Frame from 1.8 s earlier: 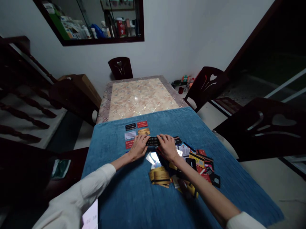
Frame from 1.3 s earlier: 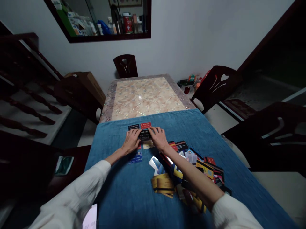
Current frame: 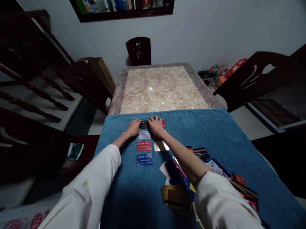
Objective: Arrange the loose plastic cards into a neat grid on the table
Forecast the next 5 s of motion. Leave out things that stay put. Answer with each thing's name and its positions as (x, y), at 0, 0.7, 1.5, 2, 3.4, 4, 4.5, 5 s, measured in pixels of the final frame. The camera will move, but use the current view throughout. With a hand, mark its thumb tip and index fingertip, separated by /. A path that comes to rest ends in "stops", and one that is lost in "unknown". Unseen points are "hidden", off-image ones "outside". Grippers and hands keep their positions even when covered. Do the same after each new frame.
gold plastic card: (174, 194) (174, 194) (174, 194) (174, 194) (174, 194) (182, 197) (184, 197) (183, 193)
left hand: (139, 128)/(142, 122) (139, 128)/(143, 122) (140, 130)/(145, 121) (171, 158)/(178, 148) (186, 207)/(190, 189) (178, 210)/(183, 195) (178, 204)/(182, 198) (173, 191)/(178, 192)
right hand: (151, 124)/(148, 122) (151, 126)/(148, 124) (168, 138)/(165, 134) (194, 163)/(190, 157) (196, 215)/(194, 198) (190, 209)/(184, 194) (194, 209)/(187, 198) (195, 200)/(189, 195)

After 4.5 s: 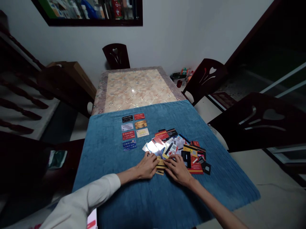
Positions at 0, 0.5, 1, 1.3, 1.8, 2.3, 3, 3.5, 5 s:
gold plastic card: (161, 163) (160, 162) (160, 158) (160, 156) (160, 156) (160, 156) (153, 143) (146, 131) (141, 124)
left hand: (157, 169)/(159, 164) (153, 162)/(157, 162) (151, 159)/(158, 154) (152, 159)/(158, 151) (152, 159)/(159, 152) (152, 160)/(159, 151) (147, 149)/(150, 139) (141, 136)/(143, 127) (138, 126)/(138, 124)
right hand: (166, 168)/(162, 163) (167, 162)/(163, 161) (167, 159)/(163, 156) (168, 158)/(164, 152) (168, 158)/(164, 152) (167, 160)/(163, 151) (160, 146)/(155, 136) (152, 133)/(149, 125) (145, 125)/(144, 122)

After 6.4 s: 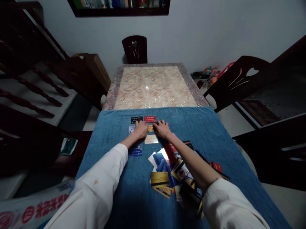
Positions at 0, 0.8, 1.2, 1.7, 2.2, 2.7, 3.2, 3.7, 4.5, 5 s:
left hand: (146, 131)/(146, 127) (146, 131)/(147, 128) (147, 134)/(151, 128) (159, 156)/(170, 149) (160, 157)/(169, 152) (161, 158)/(165, 154) (162, 155)/(163, 155) (158, 153)/(167, 150) (162, 154)/(167, 152) (160, 150)/(163, 151)
right hand: (156, 131)/(154, 126) (155, 132)/(154, 126) (160, 133)/(158, 127) (170, 152)/(169, 148) (169, 161)/(170, 156) (170, 163)/(169, 155) (175, 158)/(170, 155) (176, 157)/(172, 152) (176, 157)/(171, 150) (175, 155)/(171, 147)

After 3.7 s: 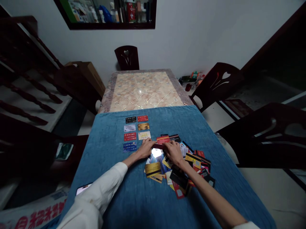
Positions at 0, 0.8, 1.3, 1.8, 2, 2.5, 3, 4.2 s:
red plastic card: (159, 146) (159, 146) (157, 145) (156, 143) (156, 141) (151, 133) (145, 123) (143, 119)
left hand: (151, 147)/(158, 144) (154, 147)/(158, 145) (153, 144)/(155, 145) (152, 144)/(156, 142) (151, 144)/(155, 136) (147, 138)/(149, 128) (142, 128)/(144, 120) (140, 122)/(140, 119)
right hand: (167, 149)/(163, 145) (167, 149)/(162, 143) (165, 147)/(162, 141) (165, 146)/(161, 140) (163, 144)/(160, 137) (158, 136)/(154, 129) (152, 126)/(149, 120) (148, 120)/(147, 117)

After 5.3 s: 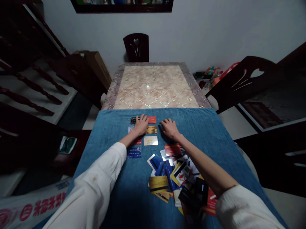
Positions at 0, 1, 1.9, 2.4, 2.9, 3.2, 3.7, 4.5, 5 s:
blue plastic card: (160, 169) (160, 169) (150, 165) (148, 168) (147, 172) (148, 167) (147, 165) (144, 166) (141, 165)
left hand: (148, 126)/(150, 120) (154, 167)/(163, 160) (144, 168)/(149, 162) (145, 171)/(147, 168) (143, 172)/(142, 172) (141, 165)/(145, 163) (137, 164)/(146, 159) (135, 165)/(144, 160) (137, 169)/(141, 157)
right hand: (162, 127)/(160, 124) (166, 157)/(164, 155) (153, 174)/(152, 163) (151, 176)/(149, 165) (154, 172)/(151, 168) (154, 165)/(153, 165) (155, 164)/(153, 163) (154, 170)/(148, 158) (150, 168)/(146, 157)

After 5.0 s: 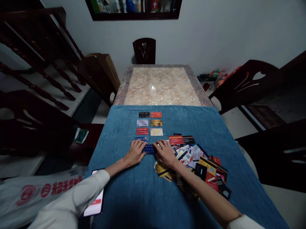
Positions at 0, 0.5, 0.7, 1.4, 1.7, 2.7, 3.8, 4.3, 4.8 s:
blue plastic card: (149, 149) (146, 145) (144, 142) (141, 141) stops
gold plastic card: (163, 169) (163, 169) (163, 169) (163, 169) (163, 169) (163, 169) (162, 163) (161, 155) (160, 156)
left hand: (145, 152)/(148, 143) (140, 149)/(143, 139) (138, 146)/(141, 138) (135, 145)/(138, 138) (136, 145)/(138, 139) (138, 145)/(140, 139) (158, 173)/(164, 162) (156, 160)/(160, 153) (156, 158)/(157, 156)
right hand: (156, 153)/(152, 143) (152, 150)/(149, 139) (150, 148)/(148, 137) (147, 145)/(145, 137) (147, 145)/(145, 138) (151, 146)/(149, 140) (168, 166)/(165, 161) (166, 160)/(163, 152) (166, 158)/(163, 153)

